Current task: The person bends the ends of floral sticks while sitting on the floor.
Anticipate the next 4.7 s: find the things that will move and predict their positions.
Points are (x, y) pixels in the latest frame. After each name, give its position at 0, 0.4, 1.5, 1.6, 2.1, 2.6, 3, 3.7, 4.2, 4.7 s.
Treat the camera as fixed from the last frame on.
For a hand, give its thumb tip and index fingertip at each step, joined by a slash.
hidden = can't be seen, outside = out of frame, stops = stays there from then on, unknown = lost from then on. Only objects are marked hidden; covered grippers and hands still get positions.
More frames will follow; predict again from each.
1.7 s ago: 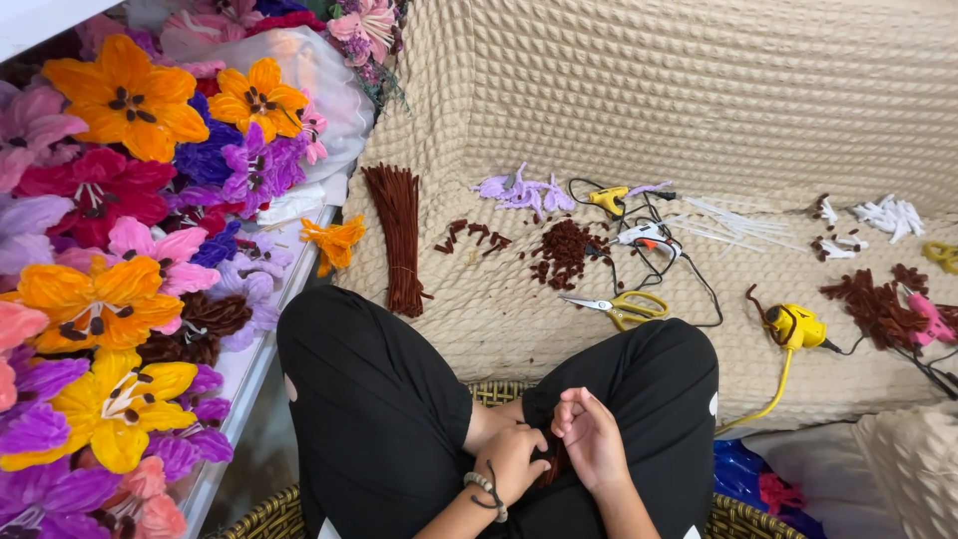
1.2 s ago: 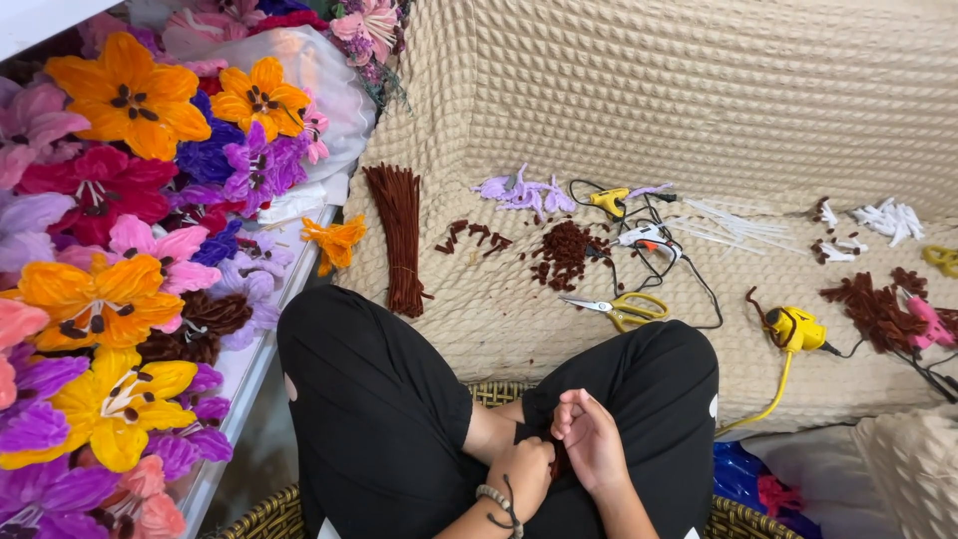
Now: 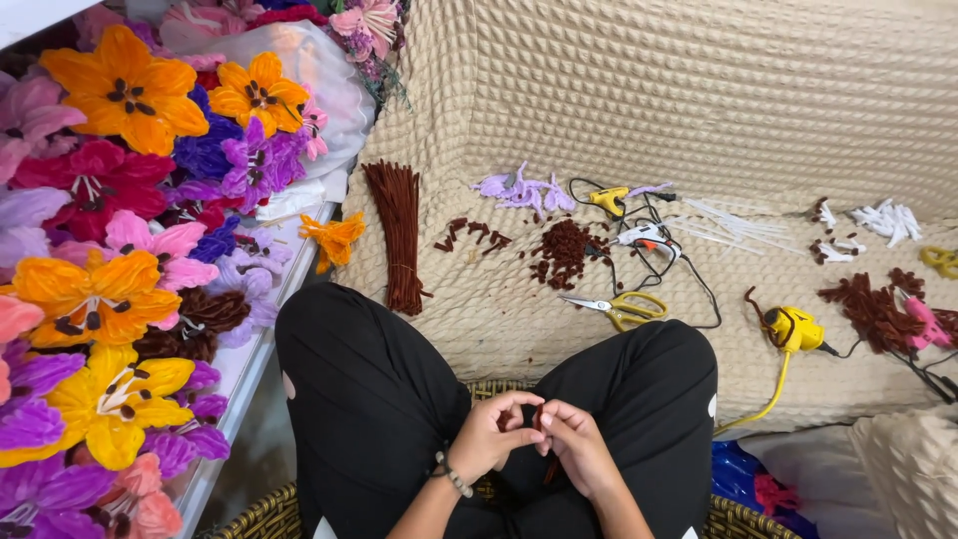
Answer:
short brown pipe cleaner piece: (539, 418) (539, 423) (537, 421) (538, 421) (539, 418) (539, 416) (537, 411) (527, 413) (521, 424) (519, 435)
left hand: (539, 436)/(540, 406) (542, 444)/(545, 411) (540, 433)/(547, 414) (537, 427)/(545, 415) (534, 418)/(541, 416) (531, 415)/(539, 416) (528, 410)/(537, 408) (521, 410)/(524, 411) (516, 427)/(520, 430) (513, 434)/(518, 434)
right hand: (546, 416)/(540, 420) (548, 415)/(543, 422) (545, 417)/(540, 409) (544, 419)/(539, 413) (548, 418)/(538, 423) (542, 419)/(535, 421) (542, 417)/(542, 410) (528, 422)/(532, 418) (522, 438)/(523, 424) (517, 444)/(526, 440)

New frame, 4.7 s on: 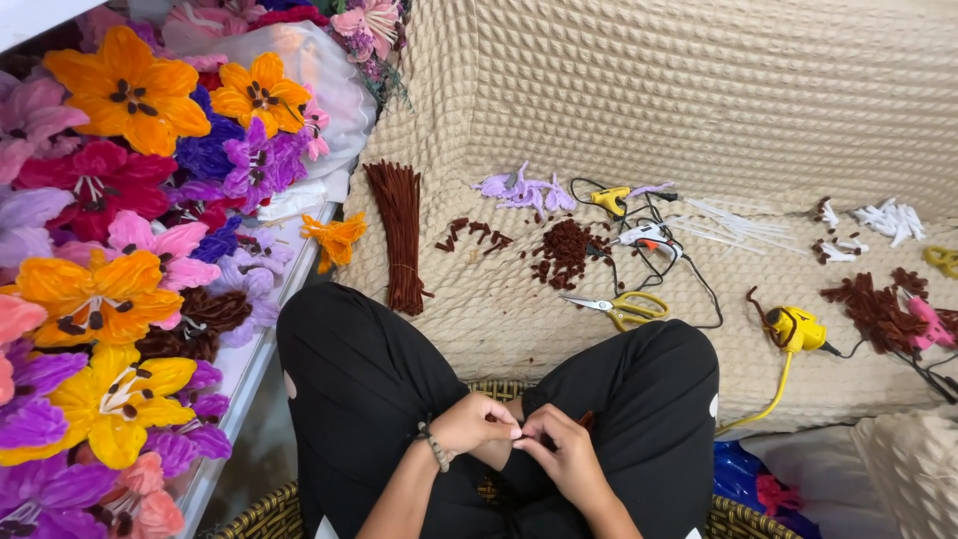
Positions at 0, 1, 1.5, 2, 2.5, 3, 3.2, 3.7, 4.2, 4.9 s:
short brown pipe cleaner piece: (519, 434) (526, 416) (512, 424) hidden hidden hidden hidden hidden hidden hidden
short brown pipe cleaner piece: hidden hidden hidden hidden hidden (544, 417) (530, 407) (525, 411) (524, 411) (533, 411)
left hand: (513, 434)/(518, 433) (519, 412)/(523, 413) (495, 387)/(529, 408) (520, 406)/(532, 418) (547, 439)/(547, 433) (538, 421)/(537, 424) (526, 404)/(528, 411) (522, 399)/(526, 409) (522, 399)/(524, 406) (530, 405)/(533, 408)
right hand: (517, 444)/(526, 439) (529, 425)/(530, 422) (528, 428)/(524, 419) (604, 397)/(593, 389) (600, 397)/(588, 389) (561, 402)/(550, 400) (544, 416)/(534, 411) (532, 429)/(522, 423) (528, 429)/(523, 424) (537, 419)/(528, 422)

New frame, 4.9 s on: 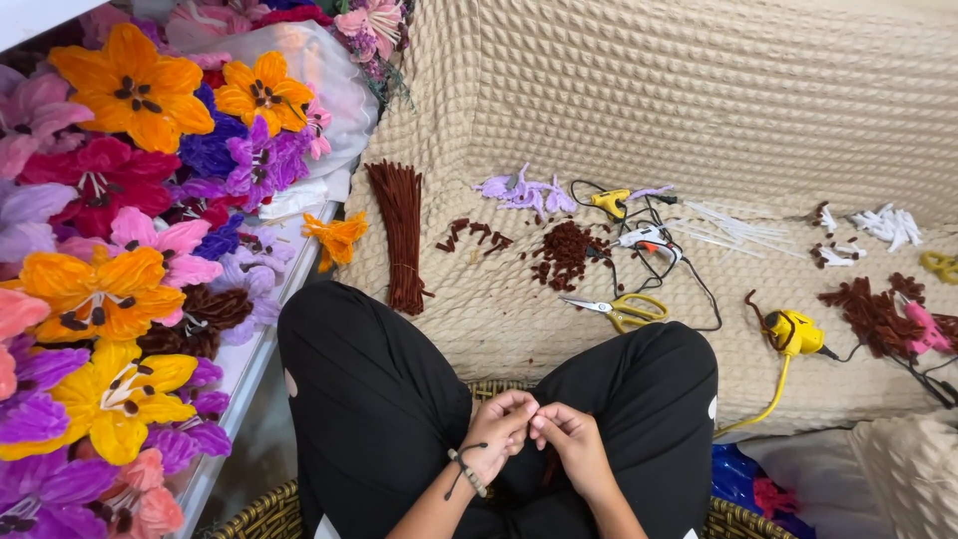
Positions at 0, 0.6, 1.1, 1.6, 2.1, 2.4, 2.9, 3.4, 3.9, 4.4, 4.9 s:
left hand: (531, 405)/(534, 408) (533, 415)/(540, 411) (521, 431)/(526, 429) (529, 425)/(532, 424) (535, 415)/(540, 415) (527, 406)/(531, 410) (510, 396)/(515, 398) (523, 409)/(529, 416) (526, 411)/(530, 410) (530, 415)/(534, 414) (531, 419)/(537, 421)
right hand: (538, 420)/(529, 423) (545, 412)/(541, 428) (538, 418)/(527, 433) (539, 421)/(533, 433) (548, 411)/(544, 430) (597, 389)/(579, 404) (552, 417)/(560, 409) (535, 426)/(534, 421) (531, 431)/(529, 430) (535, 429)/(530, 431) (537, 427)/(539, 437)

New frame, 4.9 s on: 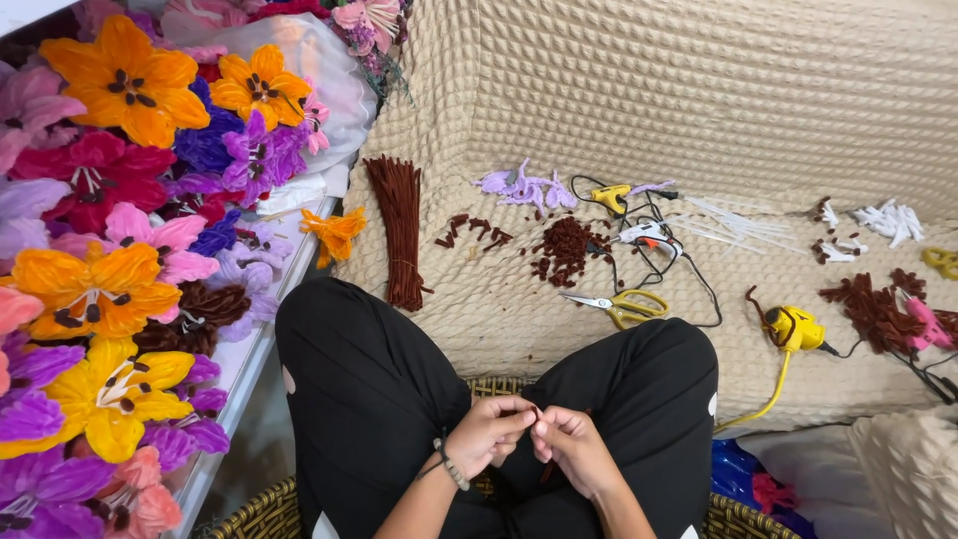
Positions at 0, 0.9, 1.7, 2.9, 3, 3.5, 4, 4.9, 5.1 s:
short brown pipe cleaner piece: hidden hidden hidden (540, 461) (536, 438) (518, 417) (521, 417) (530, 410) (531, 411)
left hand: (529, 416)/(536, 418) (516, 425)/(523, 425) (525, 405)/(530, 410) (542, 466)/(536, 468) (532, 440)/(533, 445) (513, 406)/(511, 413) (516, 408)/(520, 408) (522, 410)/(527, 412) (525, 412)/(530, 413)
right hand: (536, 424)/(538, 434) (535, 421)/(524, 432) (567, 395)/(549, 409) (589, 393)/(568, 404) (578, 397)/(562, 401) (521, 428)/(518, 421) (523, 425)/(520, 425) (533, 417)/(529, 434) (536, 415)/(534, 435)

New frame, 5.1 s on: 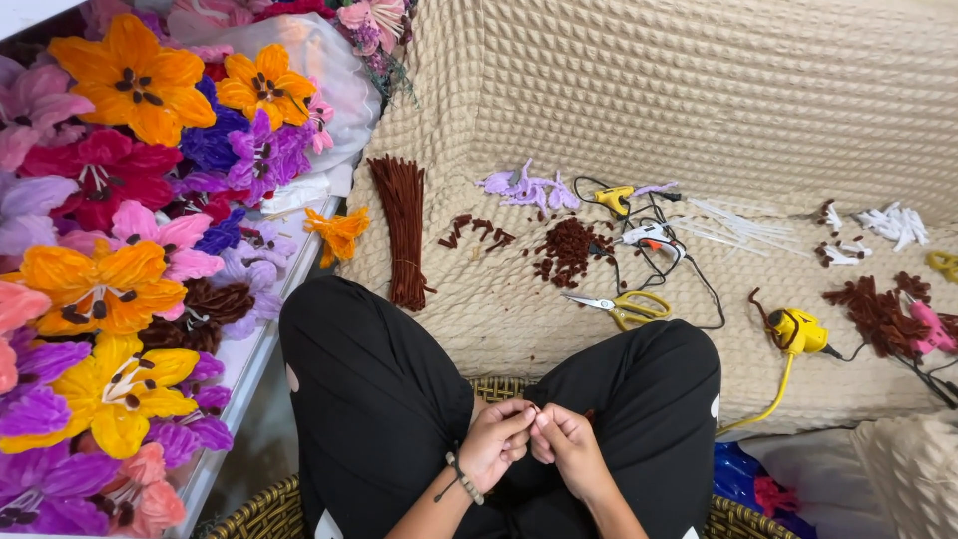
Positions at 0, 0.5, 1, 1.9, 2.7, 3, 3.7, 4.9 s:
short brown pipe cleaner piece: hidden hidden hidden hidden hidden (556, 419) (529, 414) (541, 405)
left hand: (530, 411)/(535, 413) (521, 424)/(524, 423) (522, 426)/(527, 425) (516, 403)/(520, 411) (560, 456)/(543, 458) (550, 424)/(541, 431) (528, 398)/(528, 410) (534, 404)/(538, 408)
right hand: (541, 414)/(539, 435) (539, 415)/(525, 435) (535, 426)/(527, 435) (578, 405)/(574, 411) (578, 409)/(575, 411) (566, 414)/(562, 416) (535, 438)/(528, 431) (549, 411)/(542, 424)

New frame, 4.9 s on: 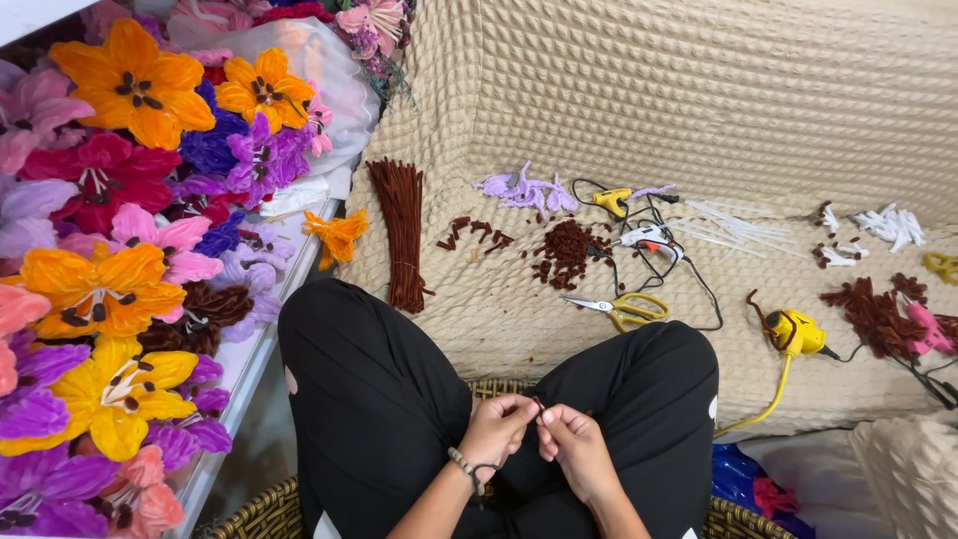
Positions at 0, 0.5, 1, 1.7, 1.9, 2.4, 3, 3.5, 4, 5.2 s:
short brown pipe cleaner piece: (539, 407) (530, 427) (532, 413) (540, 418) (543, 420) (525, 411) hidden hidden hidden hidden
left hand: (532, 406)/(536, 411) (527, 434)/(526, 434) (524, 414)/(528, 414) (535, 417)/(539, 415) (535, 418)/(543, 416) (522, 403)/(526, 407) (539, 440)/(536, 437) (538, 427)/(539, 427) (529, 409)/(539, 428) (526, 416)/(523, 422)
right hand: (548, 413)/(540, 427) (538, 419)/(531, 424) (540, 416)/(535, 421) (544, 421)/(537, 426) (545, 422)/(540, 425) (583, 401)/(566, 407) (603, 399)/(579, 409) (556, 413)/(548, 405) (545, 422)/(539, 418) (531, 436)/(523, 425)

